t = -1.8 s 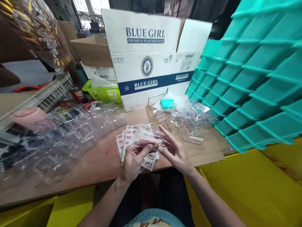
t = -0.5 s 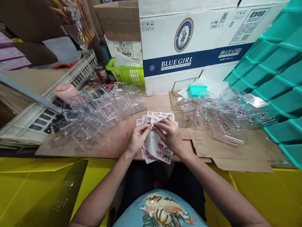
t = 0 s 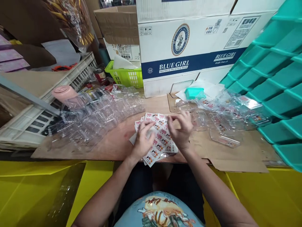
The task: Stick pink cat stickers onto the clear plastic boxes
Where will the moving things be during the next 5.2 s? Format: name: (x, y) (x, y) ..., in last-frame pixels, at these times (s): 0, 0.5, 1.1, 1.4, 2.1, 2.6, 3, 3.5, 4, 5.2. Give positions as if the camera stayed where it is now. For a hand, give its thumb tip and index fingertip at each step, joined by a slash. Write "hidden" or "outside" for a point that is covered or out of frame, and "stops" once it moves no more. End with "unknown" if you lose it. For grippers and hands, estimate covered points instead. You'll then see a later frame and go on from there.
clear plastic box: hidden hidden (133, 104) (132, 105) (147, 111) (152, 138) stops
partly used pink cat sticker sheet: (153, 140) (130, 131) stops
pink cat sticker: (168, 118) (160, 121) (160, 89) (153, 91) (155, 110) (158, 139) (157, 140) (157, 140) (156, 140) (153, 138)
left hand: (154, 132)/(157, 122) (156, 136)/(158, 122) (139, 109)/(141, 99) (136, 110)/(139, 101) (158, 118)/(160, 118) (157, 142)/(156, 135) (156, 144)/(157, 136) (156, 144)/(156, 136) (156, 144)/(156, 137) (152, 136)/(151, 133)
right hand: (168, 119)/(167, 121) (168, 122)/(168, 123) (146, 110)/(159, 93) (142, 105)/(153, 91) unknown

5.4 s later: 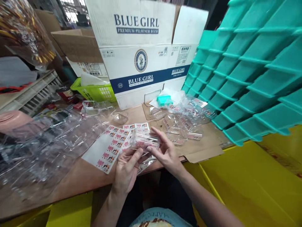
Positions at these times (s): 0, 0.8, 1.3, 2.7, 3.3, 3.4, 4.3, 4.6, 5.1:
clear plastic box: (120, 118) (120, 118) (120, 118) (120, 118) (120, 118) (120, 118) (121, 115) (137, 124) (129, 146)
partly used pink cat sticker sheet: (107, 148) (107, 147) (126, 156) (133, 151) (129, 153) stops
pink cat sticker: hidden hidden hidden (151, 119) (143, 130) (138, 132) (150, 114) (156, 103) (143, 131)
left hand: (139, 151)/(140, 144) (119, 155)/(119, 150) (116, 144)/(113, 137) (130, 139)/(131, 131) (142, 141)/(144, 131) (141, 142)/(143, 130) (126, 118)/(129, 119) (143, 143)/(148, 137) (130, 146)/(130, 138)
right hand: (154, 146)/(157, 125) (123, 136)/(130, 133) (137, 134)/(140, 133) (151, 118)/(151, 122) (146, 131)/(146, 128) (142, 138)/(139, 132) (147, 128)/(151, 116) (142, 130)/(157, 110) (151, 161)/(148, 132)

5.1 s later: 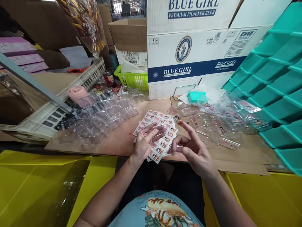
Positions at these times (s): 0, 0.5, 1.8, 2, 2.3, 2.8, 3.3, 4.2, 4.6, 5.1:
clear plastic box: (155, 131) (157, 133) (154, 133) (155, 133) (155, 133) (156, 134) (155, 135) (164, 131) (200, 112) hidden
pink cat sticker: (176, 119) (160, 134) (157, 135) (157, 136) (157, 136) (158, 136) (158, 135) (164, 134) (201, 115) hidden
left hand: (159, 131)/(158, 125) (163, 140)/(160, 138) (159, 139)/(160, 136) (155, 138)/(159, 135) (156, 138)/(160, 135) (153, 131)/(159, 132) (154, 131)/(158, 133) (160, 131)/(163, 131) (168, 122)/(171, 120) (158, 127)/(155, 124)
right hand: (181, 148)/(180, 122) (179, 156)/(166, 139) (171, 152)/(164, 139) (171, 152)/(163, 138) (171, 151)/(164, 138) (168, 149)/(162, 137) (160, 153)/(163, 135) (168, 141)/(177, 122) (201, 119)/(209, 105) (168, 119)/(169, 110)

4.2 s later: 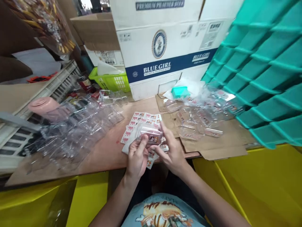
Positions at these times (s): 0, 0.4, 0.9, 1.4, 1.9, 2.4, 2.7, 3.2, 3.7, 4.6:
clear plastic box: (151, 135) (183, 109) hidden hidden hidden hidden hidden hidden hidden hidden
clear plastic box: hidden hidden hidden hidden hidden hidden hidden (110, 116) (112, 114) (139, 129)
partly used pink cat sticker sheet: (139, 139) (139, 139) (147, 141) (143, 146) (148, 143) (128, 144) stops
pink cat sticker: (151, 138) (184, 111) hidden hidden hidden hidden hidden hidden hidden hidden
pink cat sticker: hidden hidden hidden hidden (143, 123) (143, 123) (151, 119) (129, 100) (127, 102) (163, 106)
left hand: (146, 136)/(150, 135) (153, 125)/(157, 121) (145, 130)/(143, 127) (139, 129)/(138, 128) (140, 129)/(141, 128) (147, 130)/(149, 118) (148, 135)/(149, 122) (114, 119)/(116, 111) (113, 119)/(115, 112) (141, 127)/(143, 123)
right hand: (157, 145)/(163, 123) (185, 116)/(191, 101) (154, 121)/(154, 110) (142, 128)/(138, 122) (145, 121)/(145, 125) (147, 127)/(142, 122) (155, 118)/(154, 120) (120, 115)/(126, 102) (117, 114)/(126, 103) (166, 127)/(165, 109)

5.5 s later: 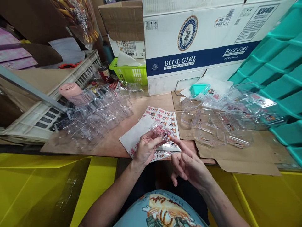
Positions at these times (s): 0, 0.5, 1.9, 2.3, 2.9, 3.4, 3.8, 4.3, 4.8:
clear plastic box: (159, 133) (160, 133) (227, 99) hidden hidden hidden hidden hidden hidden
partly used pink cat sticker sheet: (141, 134) (141, 134) (143, 134) (150, 134) (156, 132) (156, 136) (153, 128) (156, 131) (153, 130)
pink cat sticker: hidden hidden hidden hidden hidden (151, 125) (163, 112) (173, 109) (140, 88)
left hand: (164, 138)/(164, 130) (163, 138)/(163, 131) (143, 127)/(136, 119) (151, 132)/(150, 124) (151, 127)/(150, 128) (150, 131)/(154, 132) (152, 127)/(155, 115) (148, 128)/(148, 112) (120, 115)/(126, 108)
right hand: (181, 154)/(170, 139) (180, 152)/(169, 139) (223, 104)/(231, 90) (157, 122)/(156, 111) (159, 116)/(158, 114) (152, 124)/(153, 128) (164, 114)/(162, 116) (176, 108)/(175, 108) (125, 101)/(138, 84)

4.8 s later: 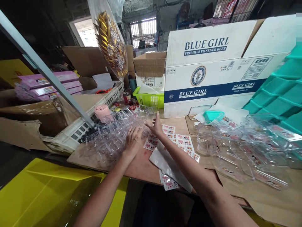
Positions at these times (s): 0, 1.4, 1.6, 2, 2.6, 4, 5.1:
clear plastic box: (137, 132) (157, 144) (163, 149) (167, 154) (167, 154) (261, 129) hidden
partly used pink cat sticker sheet: (170, 151) (170, 151) (170, 151) (170, 151) (170, 151) (175, 154) (171, 155)
pink cat sticker: (158, 112) (170, 132) (177, 145) (171, 155) (170, 155) hidden hidden
left hand: (139, 134)/(145, 129) (157, 139)/(160, 139) (165, 151)/(165, 145) (172, 160)/(171, 154) (173, 160)/(171, 154) (164, 148)/(160, 139) (161, 152)/(157, 141)
right hand: (144, 122)/(156, 109) (167, 155)/(174, 132) (187, 171)/(181, 146) (193, 181)/(180, 160) (190, 177)/(178, 160) (254, 136)/(267, 121) (168, 142)/(171, 145)

